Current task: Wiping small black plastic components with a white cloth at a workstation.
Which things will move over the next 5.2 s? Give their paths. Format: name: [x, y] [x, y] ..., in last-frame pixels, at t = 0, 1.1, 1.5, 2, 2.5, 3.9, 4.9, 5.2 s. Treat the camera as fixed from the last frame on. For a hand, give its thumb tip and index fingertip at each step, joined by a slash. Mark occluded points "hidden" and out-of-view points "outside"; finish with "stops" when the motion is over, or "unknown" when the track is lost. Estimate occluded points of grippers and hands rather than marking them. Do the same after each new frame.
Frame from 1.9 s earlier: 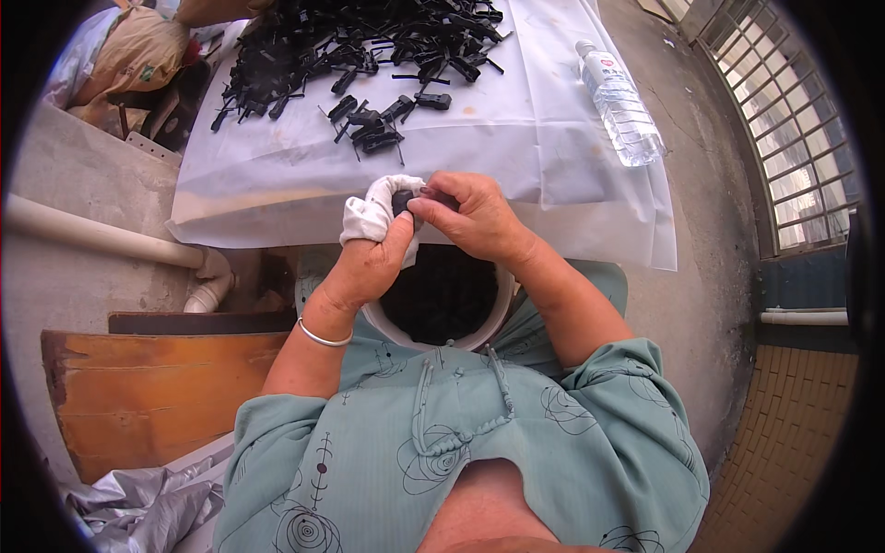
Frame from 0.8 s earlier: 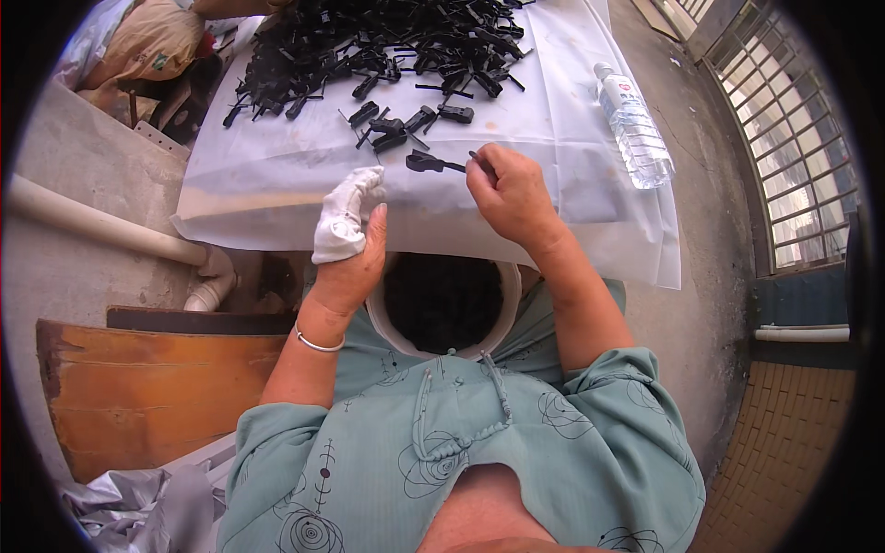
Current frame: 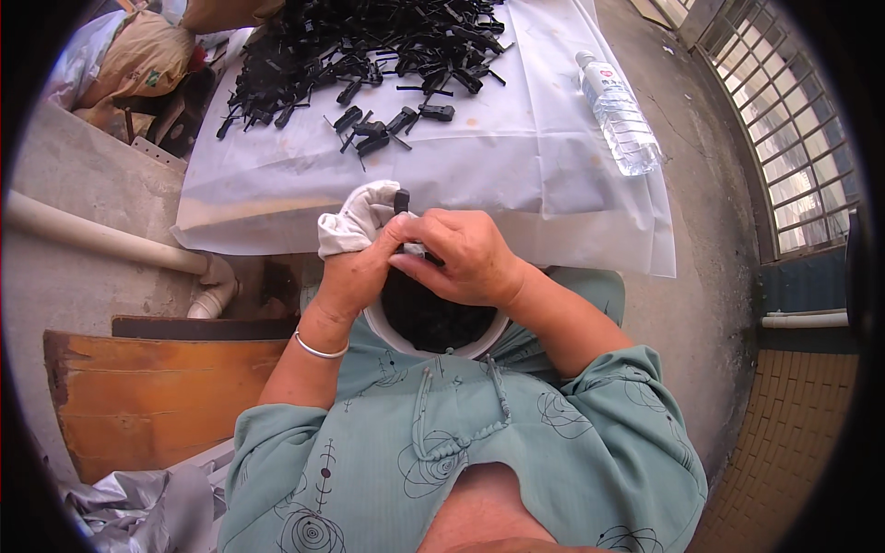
white cloth: [354, 221] [353, 217] [367, 221] [371, 226] [362, 235] [369, 214] [384, 215] [376, 217]
small black plastic component: [401, 120] [401, 120] [401, 120] [401, 120] [401, 120] [411, 193] [410, 200] hidden
left hand: [402, 213]/[397, 191] [394, 203]/[390, 176] [404, 222]/[414, 192] [405, 222]/[413, 199] [406, 237]/[406, 207] [413, 206]/[411, 180] [420, 213]/[423, 190] [423, 220]/[422, 190]
right hand: [404, 254]/[406, 232] [423, 231]/[431, 229] [408, 227]/[418, 225] [412, 216]/[420, 231] [408, 155]/[424, 154] [414, 193]/[413, 210] [419, 201]/[425, 218] [496, 129]/[511, 132]

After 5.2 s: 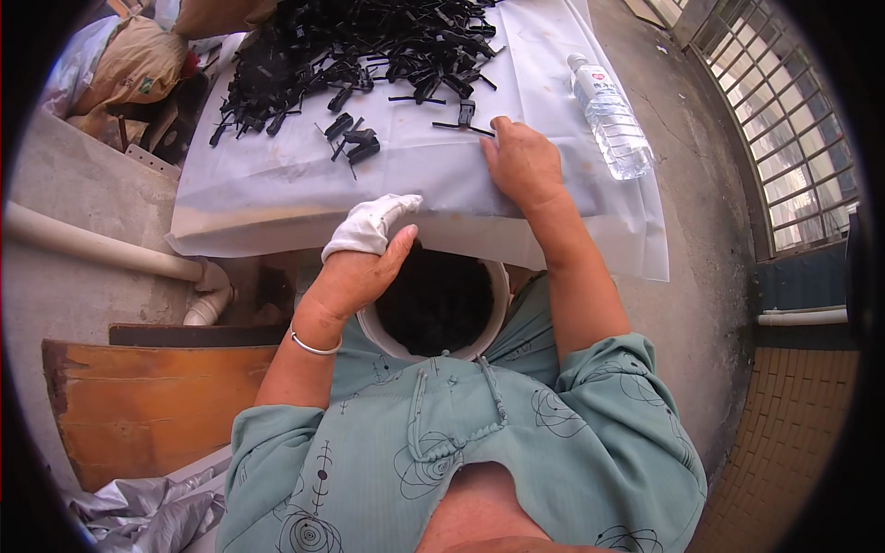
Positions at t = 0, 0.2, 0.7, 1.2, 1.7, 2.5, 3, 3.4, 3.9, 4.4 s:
white cloth: [366, 227] [350, 213] [363, 219] [366, 226] [340, 214] [358, 237] [321, 226] [364, 231] [342, 217] [343, 228]
small black plastic component: [466, 113] [415, 138] [411, 208] [400, 202] [364, 198] [382, 223] hidden hidden hidden hidden
small black plastic component: [359, 135] [359, 135] [359, 135] [359, 135] [359, 135] [359, 135] [388, 134] [379, 204] [380, 196] [375, 204]
left hand: [412, 229]/[412, 199] [386, 199]/[395, 188] [405, 209]/[410, 190] [401, 213]/[399, 187] [373, 204]/[375, 181] [395, 233]/[393, 203] [343, 210]/[360, 202] [371, 186]/[385, 182] [388, 206]/[387, 184] [380, 213]/[378, 191]
right hand: [485, 136]/[501, 138] [448, 163]/[451, 156] [412, 192]/[428, 193] [406, 202]/[405, 217] [412, 221]/[415, 209] [391, 222]/[401, 239] [400, 147]/[406, 131] [412, 199]/[389, 181] [394, 187]/[407, 197] [385, 201]/[388, 220]

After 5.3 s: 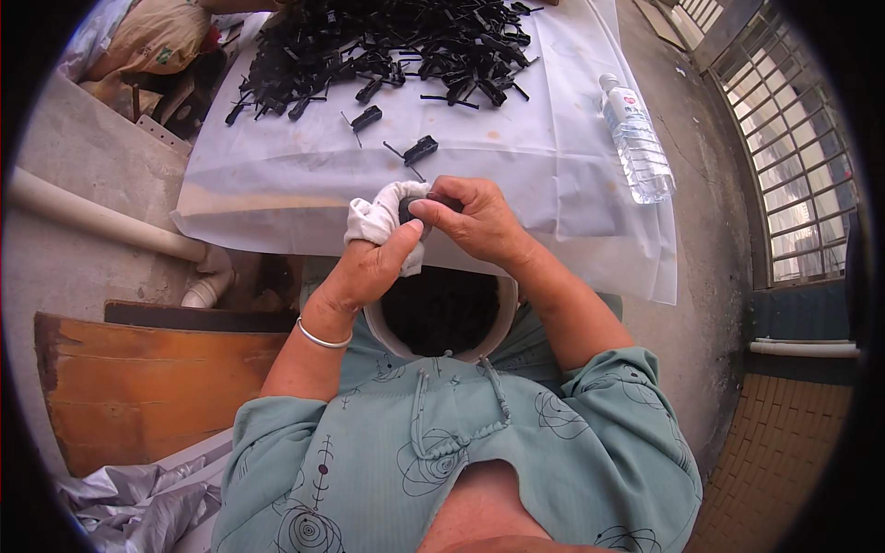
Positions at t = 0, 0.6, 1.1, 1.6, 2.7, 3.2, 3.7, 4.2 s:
white cloth: [378, 218] [374, 231] [373, 220] [362, 213] [380, 212] [364, 198] [387, 215] [392, 214]
small black plastic component: [409, 209] [407, 225] [401, 229] [396, 214] hidden hidden hidden hidden
small black plastic component: [420, 149] [420, 149] [429, 144] [430, 154] [431, 195] [400, 187] [431, 207] [436, 205]
left hand: [416, 225]/[430, 203] [415, 234]/[416, 208] [414, 226]/[423, 209] [412, 214]/[409, 172] [431, 216]/[431, 186] [403, 190]/[406, 167] [428, 217]/[441, 189] [429, 218]/[436, 192]
right hand: [415, 208]/[425, 212] [416, 210]/[429, 222] [450, 188]/[456, 189] [451, 203]/[460, 203] [432, 203]/[430, 221] [443, 216]/[442, 206] [432, 209]/[438, 211] [434, 206]/[439, 225]

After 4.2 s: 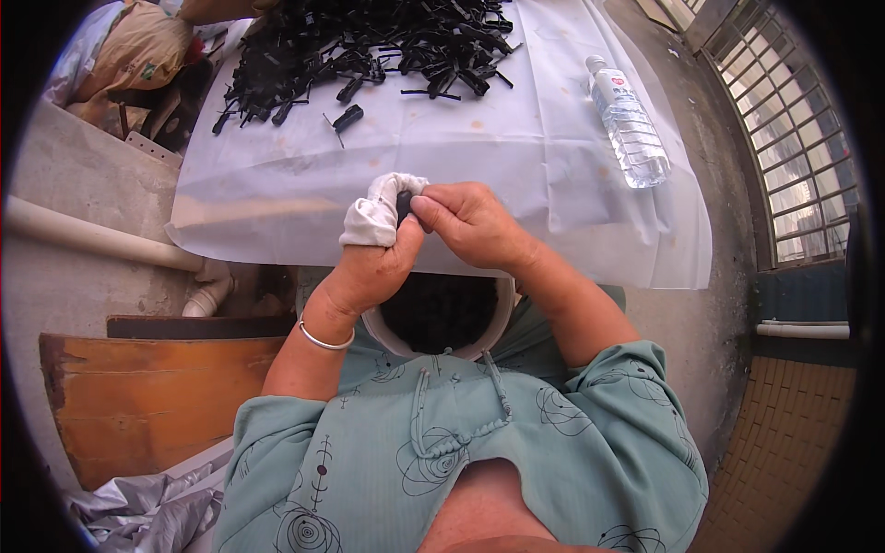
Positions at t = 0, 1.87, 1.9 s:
white cloth: [375, 214] [335, 56] [341, 56]
pile of black plastic components: [371, 41] [412, 67] [414, 68]
left hand: [412, 216]/[418, 189] [377, 58]/[373, 47] [383, 60]/[378, 49]
right hand: [416, 203]/[425, 221] [489, 39]/[489, 48] [493, 43]/[493, 53]

